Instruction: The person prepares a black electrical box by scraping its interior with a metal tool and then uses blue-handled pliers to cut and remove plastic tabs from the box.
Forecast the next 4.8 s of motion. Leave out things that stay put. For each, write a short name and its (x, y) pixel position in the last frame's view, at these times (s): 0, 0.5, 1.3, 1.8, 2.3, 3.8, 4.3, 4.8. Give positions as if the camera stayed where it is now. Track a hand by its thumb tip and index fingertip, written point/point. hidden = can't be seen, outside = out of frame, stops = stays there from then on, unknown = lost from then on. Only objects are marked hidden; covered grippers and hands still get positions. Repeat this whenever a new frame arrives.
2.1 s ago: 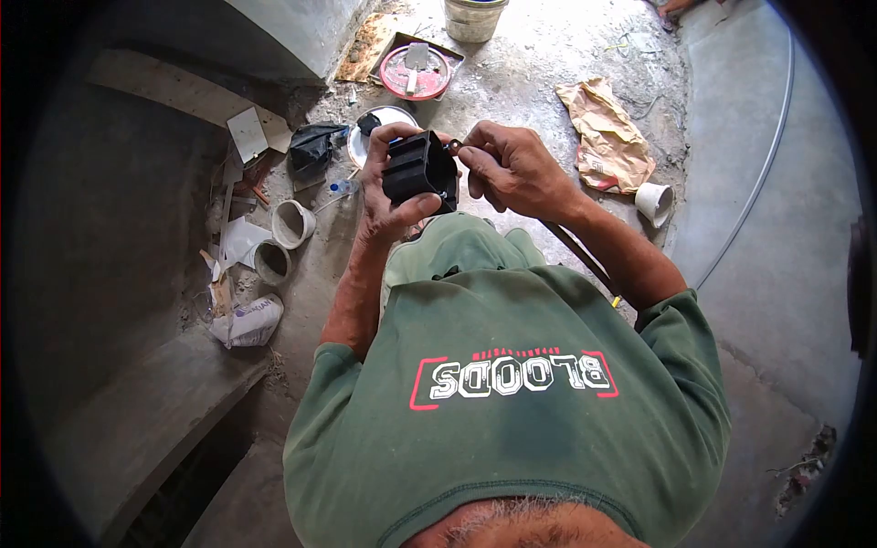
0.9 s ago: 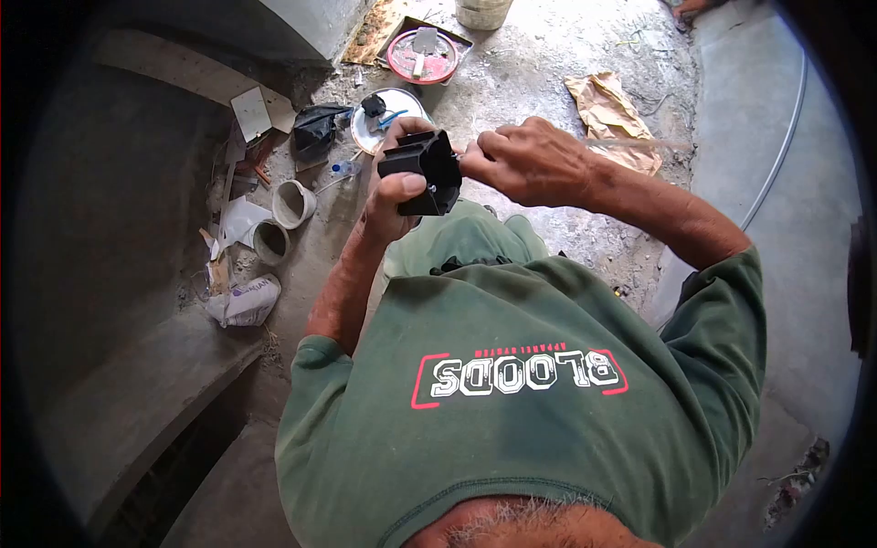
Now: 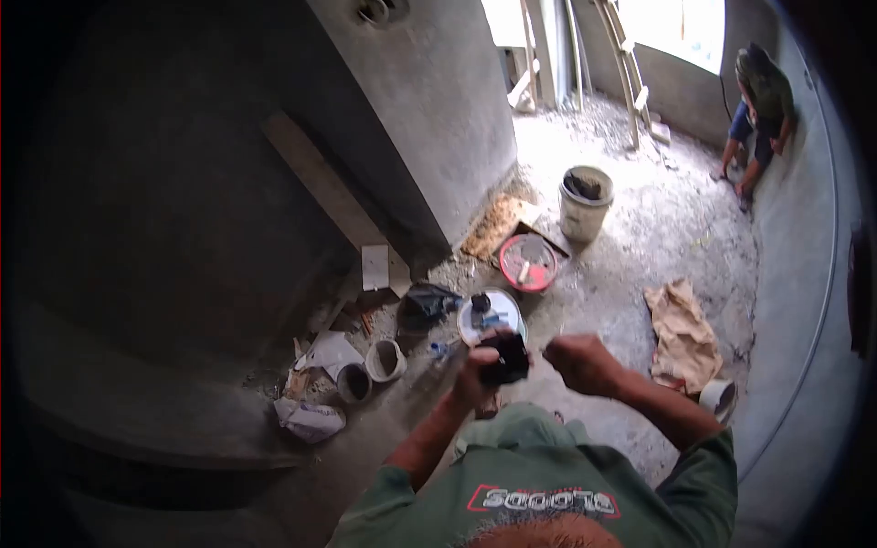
black plastic electrical box: (504, 359) (496, 351) (505, 353) (511, 351) (521, 359) (418, 343) (386, 310) (392, 288)
thin metal hacksaw blade: (572, 356) (535, 351) (534, 344) (642, 327) hidden (477, 353) (440, 281) (428, 275)
left hand: (488, 351)/(513, 331) (481, 358)/(506, 309) (507, 370)/(516, 314) (508, 347)/(524, 324) (523, 359)/(531, 333) (413, 328)/(432, 326) (373, 296)/(403, 301) (386, 284)/(404, 281)
right hand: (551, 357)/(552, 355) (539, 351)/(542, 366) (539, 343)/(545, 356) (557, 352)/(558, 348) (546, 352)/(552, 354) (443, 343)/(456, 349) (415, 319)/(413, 315) (421, 293)/(423, 292)

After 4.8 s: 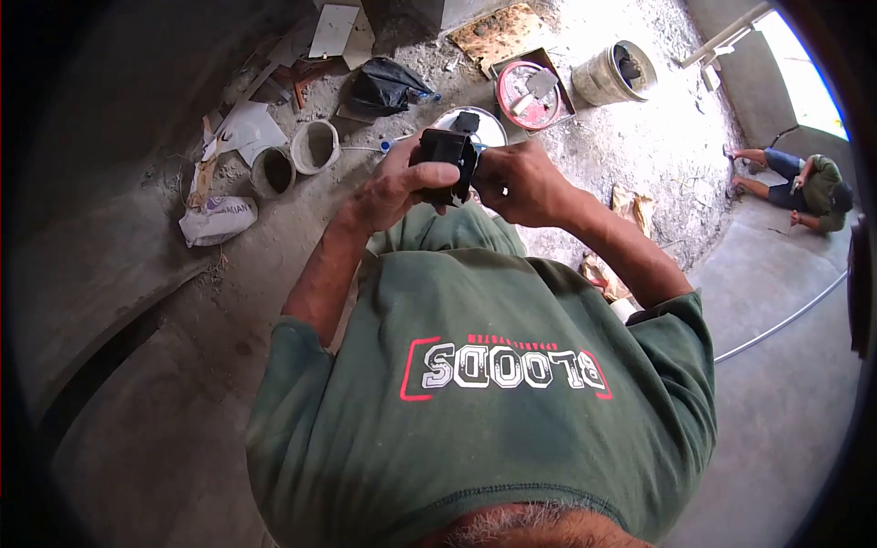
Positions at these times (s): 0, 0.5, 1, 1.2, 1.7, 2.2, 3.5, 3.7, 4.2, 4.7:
black plastic electrical box: (447, 164) (445, 149) (453, 141) (455, 141) (466, 141) (473, 136) (500, 144) (491, 137) (482, 130) (490, 126)
thin metal hacksaw blade: (516, 167) (509, 156) (499, 143) (611, 192) (618, 179) (626, 173) (522, 131) (585, 248) (566, 250) (587, 252)
left hand: (449, 166)/(464, 148) (434, 157)/(459, 93) (415, 143)/(471, 85) (425, 139)/(479, 95) (455, 128)/(491, 106) (472, 129)/(492, 106) (470, 122)/(533, 124) (470, 126)/(518, 100) (461, 135)/(498, 87) (481, 141)/(500, 84)
right hand: (486, 182)/(489, 180) (550, 158)/(527, 131) (509, 162)/(504, 151) (500, 166)/(489, 149) (508, 165)/(509, 147) (519, 161)/(519, 138) (544, 143)/(545, 134) (529, 155)/(535, 145) (510, 146)/(515, 158) (526, 152)/(527, 160)

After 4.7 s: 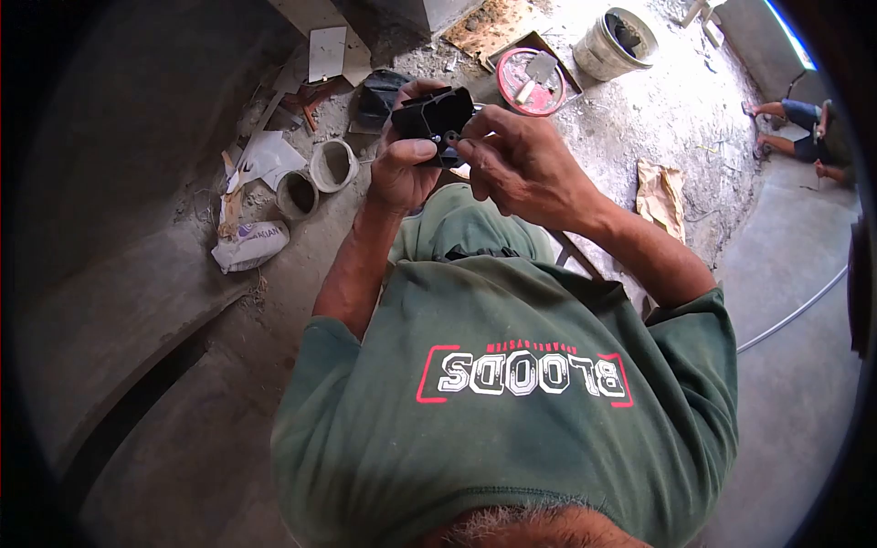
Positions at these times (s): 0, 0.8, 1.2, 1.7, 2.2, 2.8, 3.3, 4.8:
black plastic electrical box: (434, 125) (447, 126) (448, 117) (452, 112) (462, 113) (468, 127) (469, 140) (484, 173)
thin metal hacksaw blade: (556, 236) (566, 254) (572, 250) (576, 248) (581, 250) (582, 257) (583, 261) (574, 264)
left hand: (424, 142)/(439, 80) (447, 152)/(458, 84) (442, 133)/(461, 73) (452, 134)/(465, 72) (460, 136)/(473, 74) (466, 145)/(481, 88) (474, 159)/(479, 106) (485, 144)/(503, 156)
right hand: (466, 143)/(473, 150) (473, 153)/(482, 153) (477, 144)/(485, 148) (490, 144)/(494, 147) (496, 140)/(505, 145) (498, 148)/(508, 157) (505, 166)/(519, 173) (518, 182)/(511, 173)

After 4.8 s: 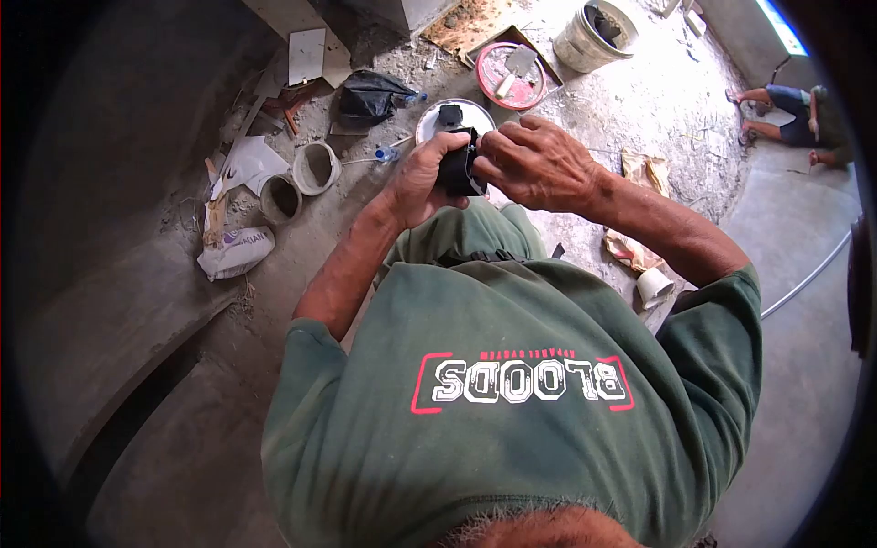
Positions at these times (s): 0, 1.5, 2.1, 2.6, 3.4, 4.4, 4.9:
black plastic electrical box: (460, 163) (377, 183) (364, 199) (360, 181) (365, 94) (317, 89) (345, 103)
thin metal hacksaw blade: (558, 251) (550, 171) (474, 149) (455, 153) stops
blue-handled pliers: hidden (461, 140) (461, 140) (456, 138) (459, 126) (362, 107) (427, 133)
left hand: (460, 133)/(480, 145) (372, 164)/(389, 165) (348, 192)/(364, 191) (348, 177)/(361, 173) (392, 103)/(349, 75) (268, 83)/(354, 44) (337, 112)/(364, 42)
right hand: (495, 170)/(488, 160) (473, 161)/(473, 154) (425, 152)/(424, 147) (460, 146)/(459, 139) (453, 153)/(455, 152) (397, 138)/(411, 116) (451, 173)/(467, 145)

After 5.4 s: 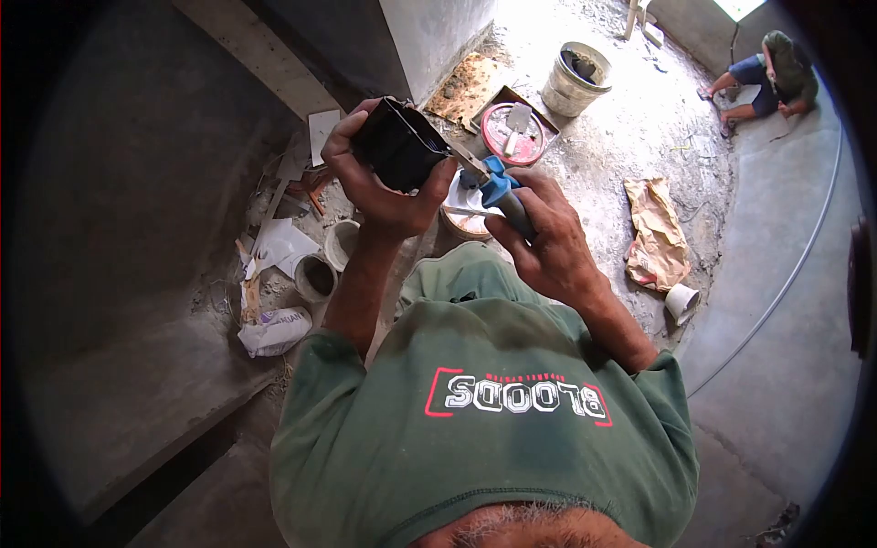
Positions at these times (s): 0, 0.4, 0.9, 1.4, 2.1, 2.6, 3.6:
black plastic electrical box: (399, 144) (409, 152) (423, 154) (481, 209) (451, 174) (469, 150) (467, 176)
blue-handled pliers: (495, 182) (499, 193) (506, 204) (537, 186) (542, 174) (536, 176) (533, 171)
left hand: (450, 155)/(359, 108) (460, 171)/(375, 114) (468, 187)/(393, 120) (453, 144)/(517, 193) (454, 203)/(435, 125) (395, 162)/(421, 116) (465, 219)/(392, 125)
right hand: (494, 222)/(502, 193) (497, 233)/(506, 207) (502, 228)/(514, 209) (562, 205)/(565, 193) (555, 194)/(556, 176) (552, 193)/(545, 183) (548, 190)/(547, 180)

